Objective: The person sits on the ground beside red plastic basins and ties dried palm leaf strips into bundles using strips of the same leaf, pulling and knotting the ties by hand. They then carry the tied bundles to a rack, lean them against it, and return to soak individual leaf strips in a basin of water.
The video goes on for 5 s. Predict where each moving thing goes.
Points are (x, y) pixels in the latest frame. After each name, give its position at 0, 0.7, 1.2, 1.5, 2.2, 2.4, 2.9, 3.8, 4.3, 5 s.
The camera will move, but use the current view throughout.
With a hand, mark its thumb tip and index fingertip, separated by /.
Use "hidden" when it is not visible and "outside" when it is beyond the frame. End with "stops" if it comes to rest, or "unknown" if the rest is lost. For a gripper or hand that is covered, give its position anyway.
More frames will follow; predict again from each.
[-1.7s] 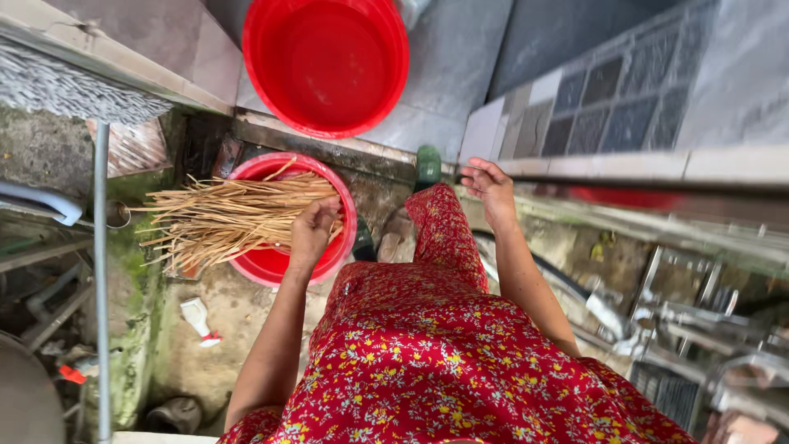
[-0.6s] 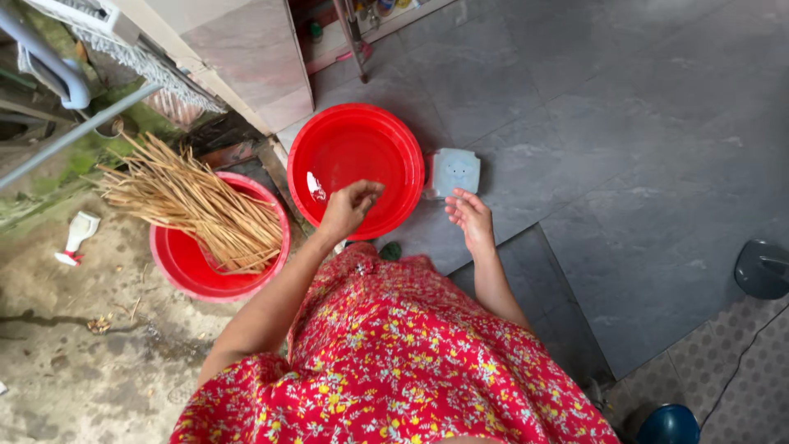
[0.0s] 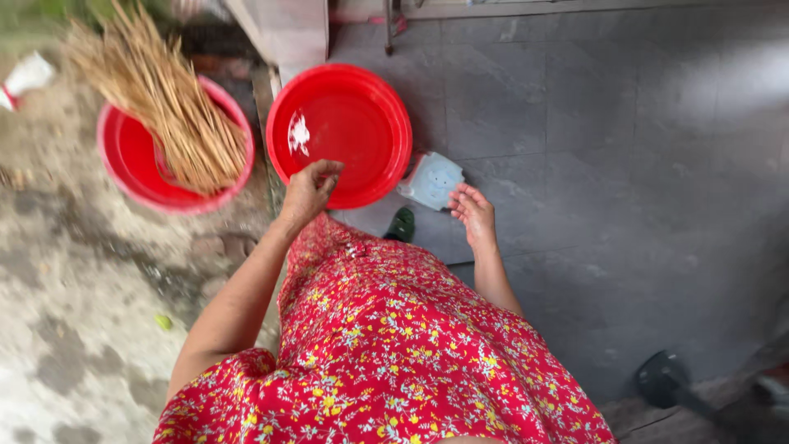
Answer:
red plastic basin of dried leaf strips: (175, 143) (175, 143) (175, 143) (175, 143) (175, 143) (175, 143) (175, 143) (189, 168) (212, 218) (269, 269)
left hand: (333, 180)/(338, 168) (338, 286)/(338, 277) (337, 276)/(338, 278) (372, 271)/(372, 270) (411, 263)/(416, 264) (320, 251)/(314, 257) (238, 196)/(231, 202) (201, 188)/(203, 188) (204, 239)/(207, 241) (282, 259)/(283, 260)
right hand: (459, 190)/(455, 181) (438, 223)/(433, 216) (439, 175)/(444, 175) (480, 112)/(486, 109) (406, 92)/(413, 86) (349, 121)/(347, 122) (295, 129)/(293, 134) (342, 112)/(334, 112) (344, 114)/(334, 114) (341, 132)/(329, 134)

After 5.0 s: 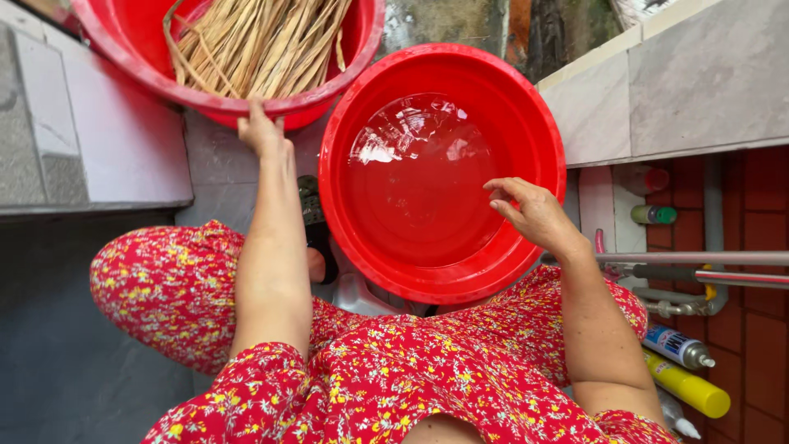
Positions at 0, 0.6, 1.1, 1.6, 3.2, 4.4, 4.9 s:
red plastic basin of dried leaf strips: (228, 43) (255, 9) stops
small bunch of dried leaf strips: hidden hidden hidden hidden hidden (450, 151) (435, 119)
left hand: (251, 82)/(248, 85) (247, 45)/(203, 7) (257, 43)/outside (262, 27)/outside unknown
right hand: (494, 204)/(488, 185) (491, 216)/(487, 197) (503, 227)/(500, 210) (493, 233)/(490, 215) (465, 201)/(462, 184) (431, 173)/(415, 182) (422, 162)/(412, 157)

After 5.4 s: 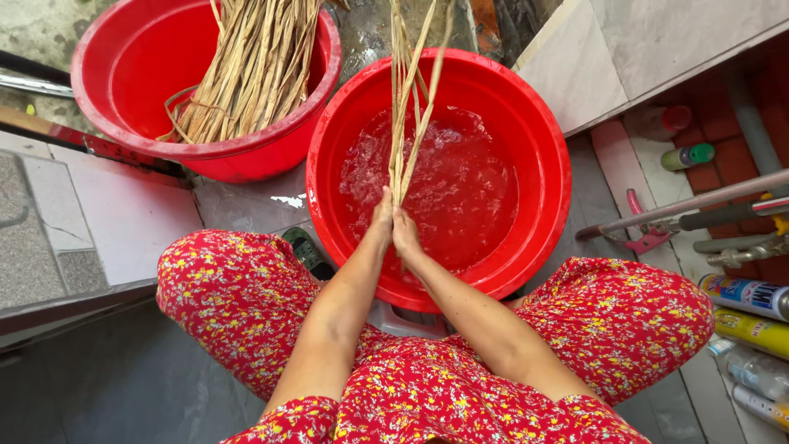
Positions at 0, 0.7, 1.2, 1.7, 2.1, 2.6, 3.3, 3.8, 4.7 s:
small bunch of dried leaf strips: (404, 123) (414, 142) (449, 158) (406, 147) (412, 151) (452, 173) (407, 183) (415, 175) (445, 223)
left hand: (390, 169)/(415, 189) (434, 203)/(430, 199) (454, 263)/(453, 234) (411, 154)/(439, 168) (413, 163)/(437, 176) (456, 193)/(456, 211) (399, 160)/(426, 162) (415, 175)/(430, 191) (459, 228)/(454, 241)
right hand: (395, 180)/(385, 190) (411, 189)/(409, 191) (419, 196)/(419, 203) (409, 158)/(417, 145) (410, 162)/(417, 150) (426, 160)/(417, 164) (404, 153)/(404, 148) (408, 171)/(406, 176) (441, 174)/(439, 176)

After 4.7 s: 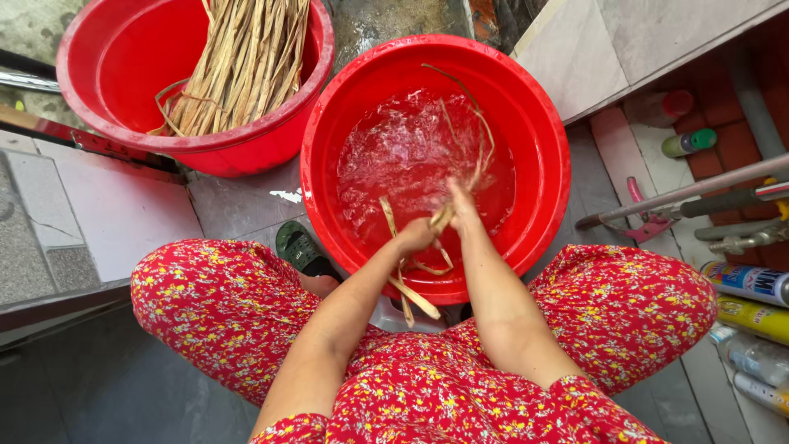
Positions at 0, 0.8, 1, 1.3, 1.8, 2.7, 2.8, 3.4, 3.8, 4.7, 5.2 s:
small bunch of dried leaf strips: (441, 216) (426, 129) (412, 118) (413, 146) (420, 153) (421, 149) (424, 153) (422, 163) (411, 117) (437, 133) (429, 136)
left hand: (455, 221)/(451, 234) (429, 153)/(444, 136) (425, 102)/(431, 81) (410, 163)/(359, 132) (406, 206)/(399, 199) (427, 165)/(440, 168) (432, 163)/(447, 173) (439, 208)/(436, 209) (387, 192)/(383, 195) (434, 206)/(435, 201) (417, 203)/(413, 212)
right hand: (437, 167)/(435, 169) (557, 95)/(500, 81) (481, 99)/(435, 103) (469, 152)/(475, 159) (425, 191)/(429, 188) (406, 143)/(400, 157) (406, 145)/(405, 166) (422, 156)/(434, 144) (423, 188)/(422, 197) (477, 136)/(455, 152) (451, 159)/(439, 173)

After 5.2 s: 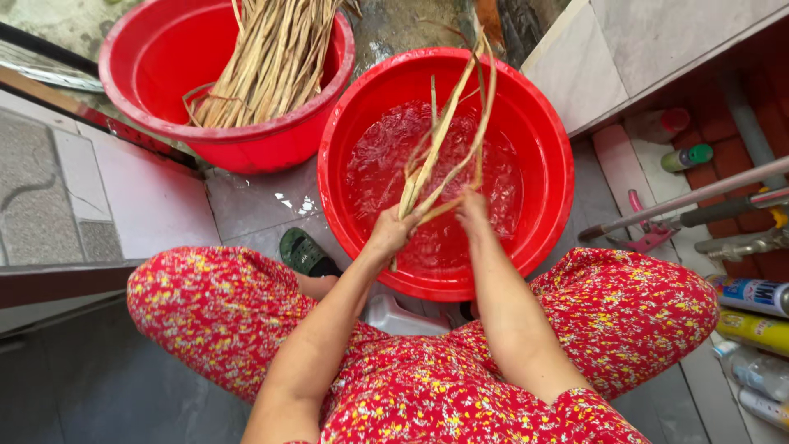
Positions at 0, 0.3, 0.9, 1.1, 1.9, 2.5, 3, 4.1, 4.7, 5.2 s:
small bunch of dried leaf strips: (441, 142) (436, 144) (433, 150) (441, 157) (478, 182) (456, 166) (438, 170) (480, 184) (434, 160) (430, 162)
left hand: (426, 204)/(422, 212) (390, 209)/(395, 200) (414, 206)/(415, 211) (411, 220)/(413, 221) (429, 226)/(429, 235) (426, 221)/(425, 227) (405, 197)/(407, 206) (436, 228)/(440, 233) (408, 200)/(417, 200) (402, 200)/(409, 217)
right hand: (461, 166)/(448, 178) (532, 152)/(511, 161) (416, 170)/(411, 181) (486, 171)/(479, 176) (488, 163)/(474, 165) (429, 165)/(427, 166) (381, 183)/(376, 187) (497, 152)/(478, 152) (404, 167)/(399, 174) (384, 189)/(382, 189)

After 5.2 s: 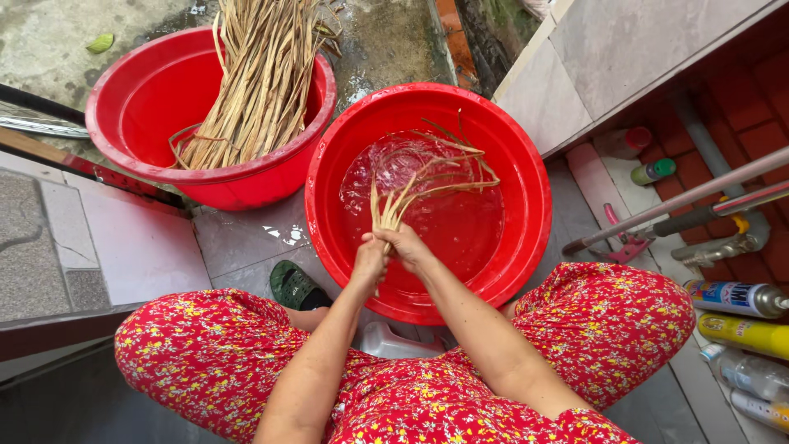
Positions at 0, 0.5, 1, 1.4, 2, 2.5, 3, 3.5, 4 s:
small bunch of dried leaf strips: (413, 191) (440, 204) (440, 195) (424, 203) (439, 228) (399, 196) (348, 189) (384, 207) (401, 212)
left hand: (389, 228)/(396, 245) (412, 248)/(417, 247) (413, 254)/(417, 269) (384, 247)/(391, 256) (359, 242)/(371, 241) (366, 246)/(369, 256) (326, 201)/(338, 198) (391, 233)/(383, 235) (412, 240)/(409, 247)
right hand: (371, 219)/(369, 219) (472, 178)/(451, 185) (430, 179)/(416, 180) (471, 176)/(436, 183) (491, 194)/(489, 190) (424, 185)/(399, 188) (499, 174)/(469, 170) (441, 213)/(441, 215) (417, 223)/(412, 235)

